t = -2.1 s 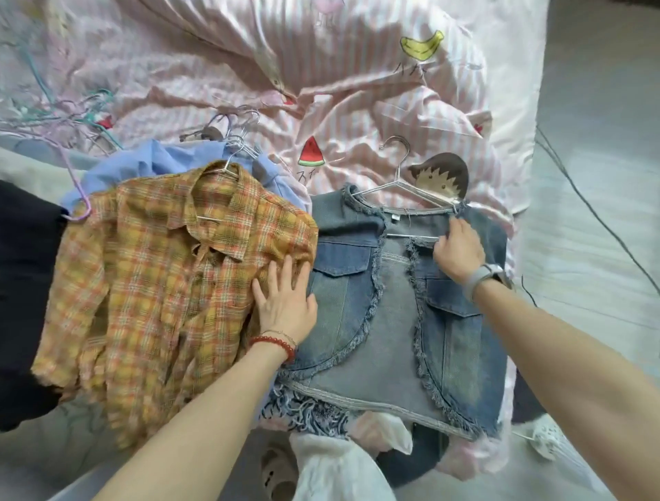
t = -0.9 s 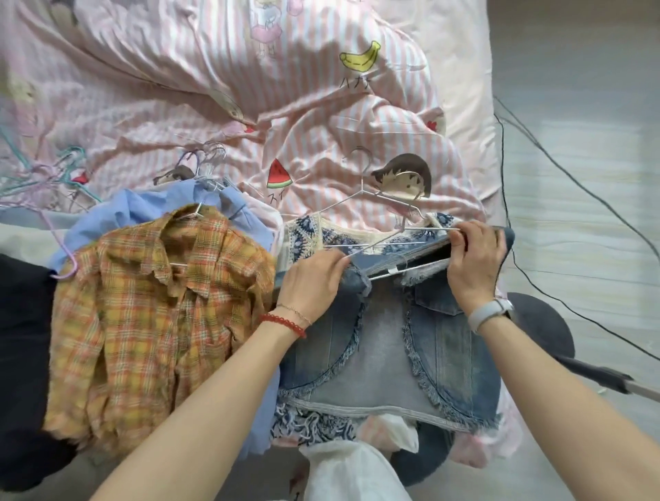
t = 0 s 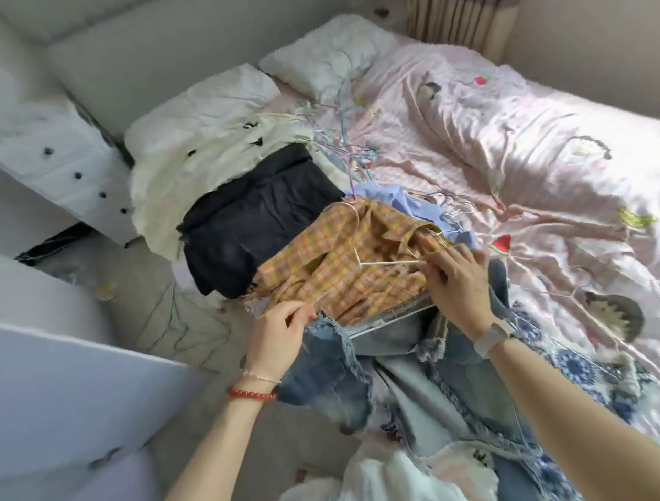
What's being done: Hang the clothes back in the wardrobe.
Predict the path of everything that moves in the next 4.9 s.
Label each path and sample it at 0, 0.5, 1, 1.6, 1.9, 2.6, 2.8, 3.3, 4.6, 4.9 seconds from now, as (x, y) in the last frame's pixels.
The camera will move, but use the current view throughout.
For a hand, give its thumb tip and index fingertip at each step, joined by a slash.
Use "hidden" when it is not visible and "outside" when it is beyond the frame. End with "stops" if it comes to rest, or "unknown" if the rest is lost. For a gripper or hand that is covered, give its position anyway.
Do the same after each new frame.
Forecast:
frayed denim jacket on hanger: (397, 372) (153, 493) outside outside outside outside outside outside outside hidden
left hand: (306, 307)/(315, 316) outside outside unknown
right hand: (422, 257)/(427, 263) (147, 370)/(152, 367) outside outside unknown

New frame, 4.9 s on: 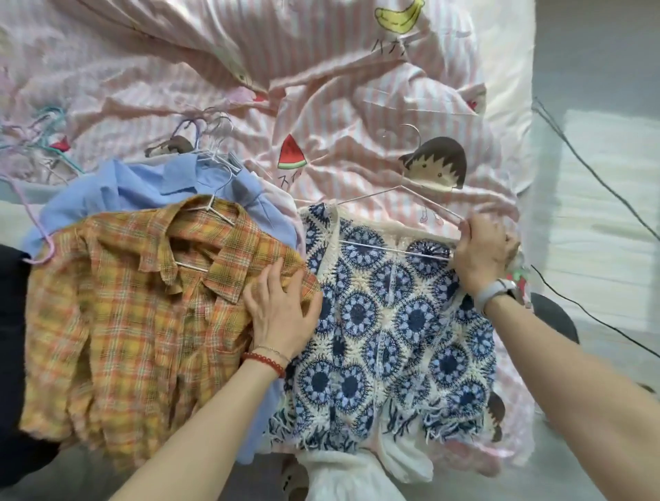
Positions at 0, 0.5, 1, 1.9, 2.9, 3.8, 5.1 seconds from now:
left hand: (314, 288)/(301, 266) (353, 237)/(346, 245) (208, 280)/(218, 273) unknown
right hand: (465, 222)/(458, 232) (550, 263)/(535, 265) (464, 177)/(450, 175) unknown

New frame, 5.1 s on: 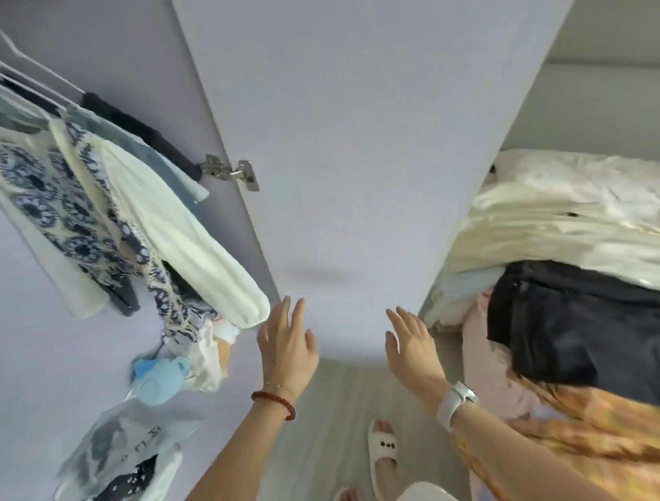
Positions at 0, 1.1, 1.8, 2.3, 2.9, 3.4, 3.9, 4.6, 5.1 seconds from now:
left hand: (305, 328)/(299, 296) outside outside outside (510, 373)/(505, 379) (217, 428)/(218, 420) outside outside outside
right hand: (389, 329)/(389, 304) outside outside outside outside/(657, 435) (406, 388)/(396, 384) (180, 306)/(185, 308) outside (36, 193)/(17, 160)

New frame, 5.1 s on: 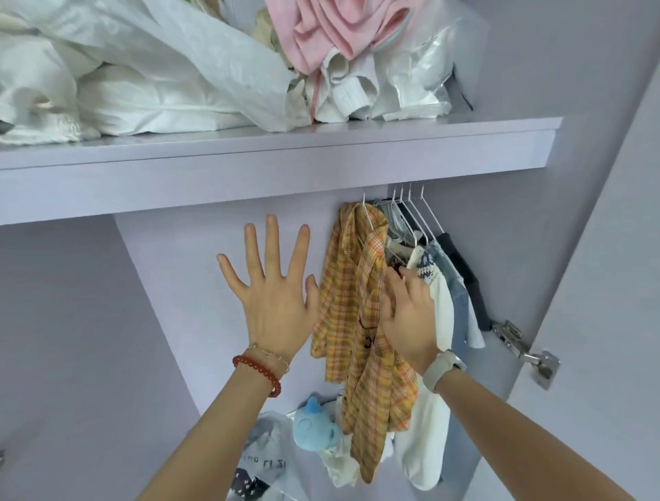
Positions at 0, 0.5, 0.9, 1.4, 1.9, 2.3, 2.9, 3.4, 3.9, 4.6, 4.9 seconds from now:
left hand: (305, 274)/(298, 223) outside outside unknown
right hand: (386, 294)/(391, 270) outside unknown

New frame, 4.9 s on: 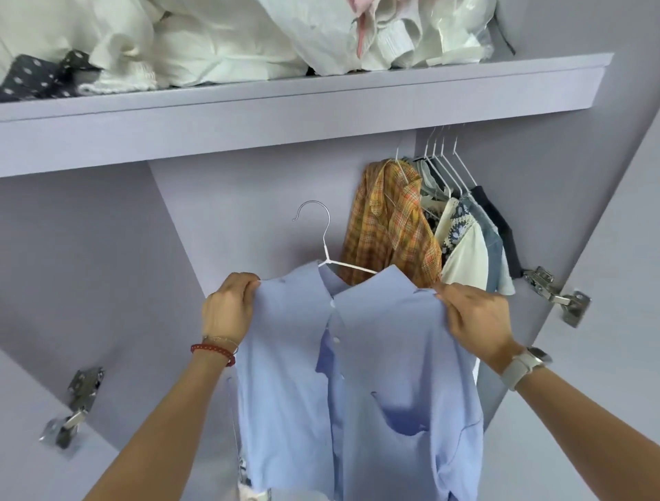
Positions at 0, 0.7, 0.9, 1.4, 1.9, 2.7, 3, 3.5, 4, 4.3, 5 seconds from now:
left hand: (249, 280)/(253, 282) (281, 278)/(277, 254) (291, 237)/(290, 213) (301, 177)/(300, 116) (331, 222)/(327, 174) outside unknown
right hand: (451, 292)/(433, 288) (421, 259)/(415, 263) (406, 238)/(403, 241) (410, 196)/(411, 202) (424, 246)/(424, 225) outside unknown

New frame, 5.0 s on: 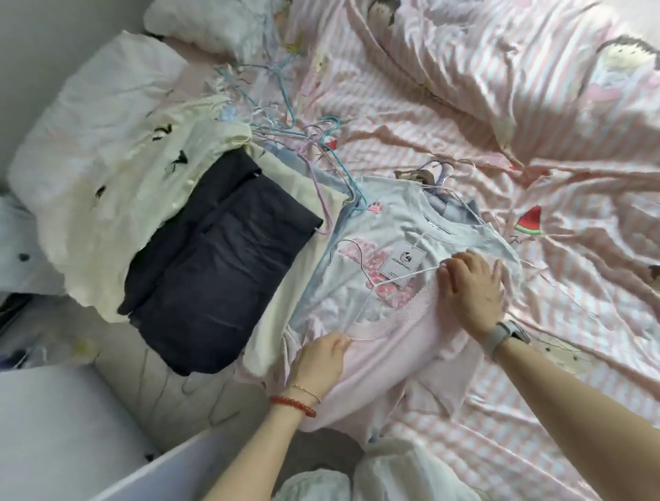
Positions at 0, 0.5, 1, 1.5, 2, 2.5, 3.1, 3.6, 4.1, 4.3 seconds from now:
left hand: (343, 334)/(341, 355) outside outside unknown
right hand: (442, 270)/(443, 270) (224, 387)/(209, 373) outside unknown

